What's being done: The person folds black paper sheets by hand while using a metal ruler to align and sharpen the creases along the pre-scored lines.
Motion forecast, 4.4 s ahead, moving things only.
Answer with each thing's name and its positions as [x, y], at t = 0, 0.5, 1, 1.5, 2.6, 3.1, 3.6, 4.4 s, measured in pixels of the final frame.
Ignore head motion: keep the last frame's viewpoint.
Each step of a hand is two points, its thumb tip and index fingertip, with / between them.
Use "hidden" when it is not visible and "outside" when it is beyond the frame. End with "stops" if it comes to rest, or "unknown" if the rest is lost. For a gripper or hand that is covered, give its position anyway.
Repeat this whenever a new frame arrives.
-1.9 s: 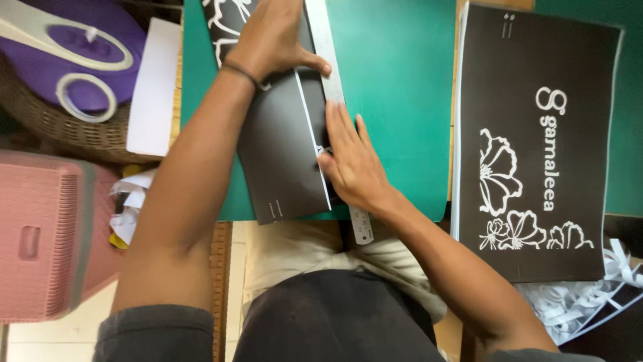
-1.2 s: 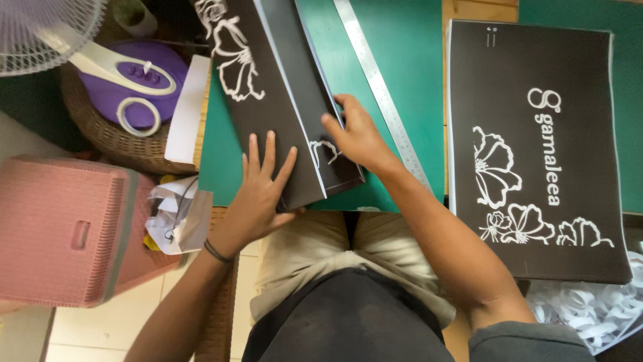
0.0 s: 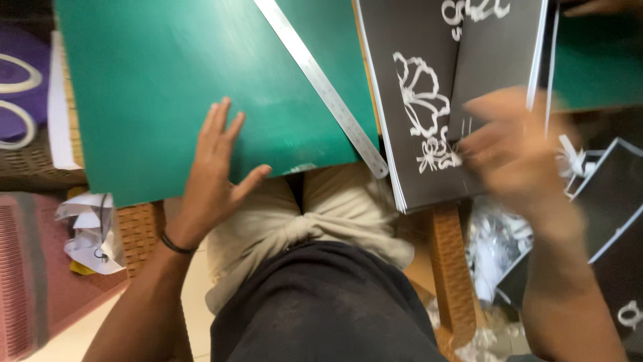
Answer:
pair of black printed paper sheets: [452, 75] [467, 85] [471, 81] [317, 108] [134, 171] [164, 165] [236, 134] [183, 167]
left hand: [268, 170]/[240, 113] [262, 160]/[229, 103] [261, 166]/[228, 110] [103, 166]/[188, 124] outside [17, 206]/[15, 203] [31, 217]/[44, 214] [41, 234]/[59, 228]
right hand: [482, 147]/[489, 122] [469, 205]/[457, 174] [520, 198]/[503, 165] [252, 247]/[206, 214] [317, 154]/[333, 155] [319, 146]/[323, 145] [229, 194]/[181, 189] [283, 164]/[270, 162]

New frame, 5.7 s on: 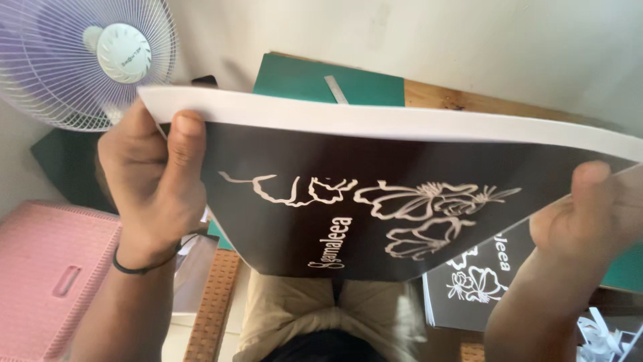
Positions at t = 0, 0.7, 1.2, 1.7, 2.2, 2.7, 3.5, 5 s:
pair of black printed paper sheets: [362, 211] [365, 211] [312, 242] [326, 219] [321, 209] [325, 207] [324, 213] [318, 216]
left hand: [192, 116]/[205, 107] [178, 112]/[200, 113] [243, 135]/[243, 144] [263, 124]/[261, 120] [286, 126]/[285, 120] [289, 147]/[284, 130] [288, 151]/[282, 132] [276, 150]/[262, 129]
right hand: [585, 163]/[580, 158] [595, 169]/[581, 159] [352, 136]/[358, 139] [301, 126]/[301, 126] [296, 130]/[292, 123] [295, 135]/[292, 129] [312, 138]/[304, 132] [353, 139]/[352, 131]

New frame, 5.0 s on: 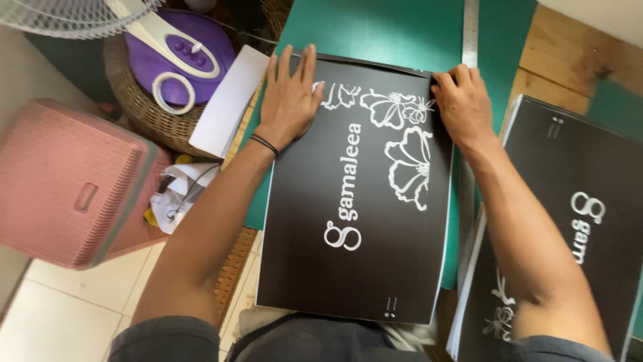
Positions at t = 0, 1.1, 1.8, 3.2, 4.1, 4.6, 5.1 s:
pair of black printed paper sheets: [357, 186] [357, 181] [363, 182] [367, 187] [371, 192] [371, 182] [368, 180]
white tape backing strip: hidden hidden [312, 52] outside hidden hidden hidden
left hand: [324, 87]/[311, 50] [331, 106]/[311, 76] [334, 105]/[314, 76] [337, 100]/[321, 74] [333, 101]/[316, 74] [330, 90]/[312, 66] [330, 94]/[310, 59]
right hand: [434, 92]/[437, 80] [302, 45]/[307, 40] [308, 46]/[312, 41] outside [447, 89]/[447, 67] [449, 66]/[451, 64] [401, 66]/[407, 54]

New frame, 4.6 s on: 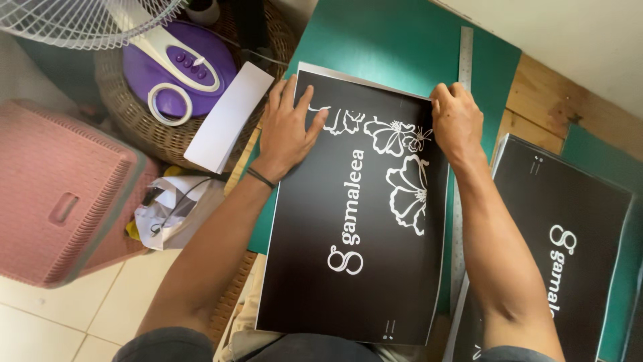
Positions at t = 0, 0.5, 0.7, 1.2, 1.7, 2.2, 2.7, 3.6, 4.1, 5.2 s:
pair of black printed paper sheets: [359, 203] [356, 201] [357, 200] [360, 200] [361, 201] [357, 206] [354, 212] [350, 221] [357, 217] [361, 205]
left hand: [325, 113]/[308, 89] [324, 117]/[306, 82] [324, 114]/[308, 81] [337, 106]/[346, 74] [329, 109]/[320, 70] [338, 109]/[317, 70] [337, 125]/[310, 84] [299, 110]/[303, 104] [299, 115]/[298, 97] [347, 113]/[349, 90]
right hand: [434, 100]/[436, 98] [391, 95]/[397, 85] [360, 85]/[361, 77] [365, 94]/[366, 87] [409, 111]/[411, 100] [429, 119]/[433, 115] [409, 126]/[422, 110] [360, 352]/[344, 327] [447, 111]/[475, 84] [365, 107]/[363, 92]

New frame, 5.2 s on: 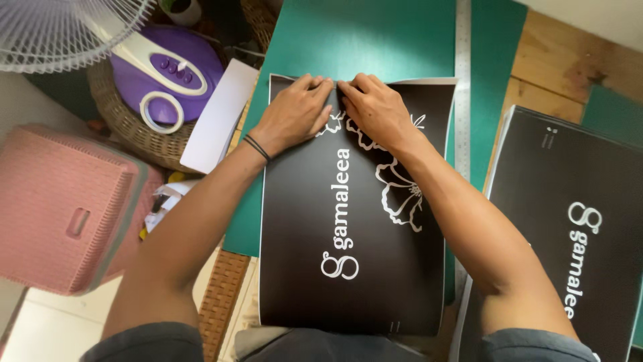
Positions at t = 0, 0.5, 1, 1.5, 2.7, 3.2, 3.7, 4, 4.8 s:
pair of black printed paper sheets: [354, 204] [352, 212] [353, 216] [351, 221] [347, 216] [346, 211] stops
white tape backing strip: hidden hidden hidden hidden hidden hidden hidden [273, 88] [549, 128]
left hand: [328, 109]/[326, 84] [333, 120]/[327, 91] [330, 123]/[321, 94] [321, 128]/[307, 98] [299, 137]/[274, 106] [298, 135]/[271, 102] [301, 132]/[270, 102] stops
right hand: [346, 100]/[341, 85] [358, 108]/[352, 94] [382, 114]/[377, 102] [397, 118]/[400, 111] [374, 126]/[371, 111] [276, 78]/[278, 73] [277, 77]/[283, 69] [277, 80]/[285, 71] [565, 184]/[573, 179]

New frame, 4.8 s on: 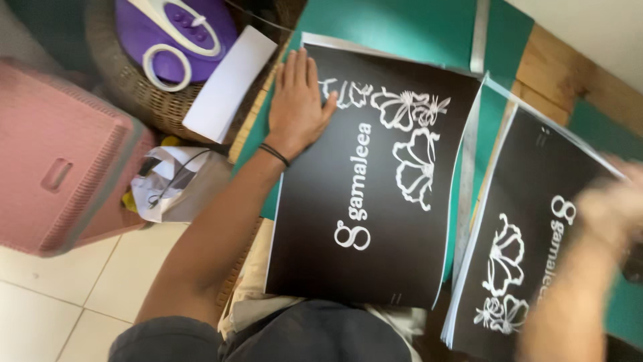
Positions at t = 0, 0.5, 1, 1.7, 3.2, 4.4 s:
white tape backing strip: [553, 124] outside outside hidden hidden hidden
left hand: [334, 93]/[308, 58] [332, 88]/[310, 56] [331, 87]/[309, 56] [330, 85]/[307, 55] [346, 84]/[350, 49] [327, 88]/[311, 47]
right hand: [554, 175]/[560, 172] outside [626, 361]/[615, 359] [442, 76]/[444, 71] [381, 76]/[383, 65] [433, 96]/[439, 95]

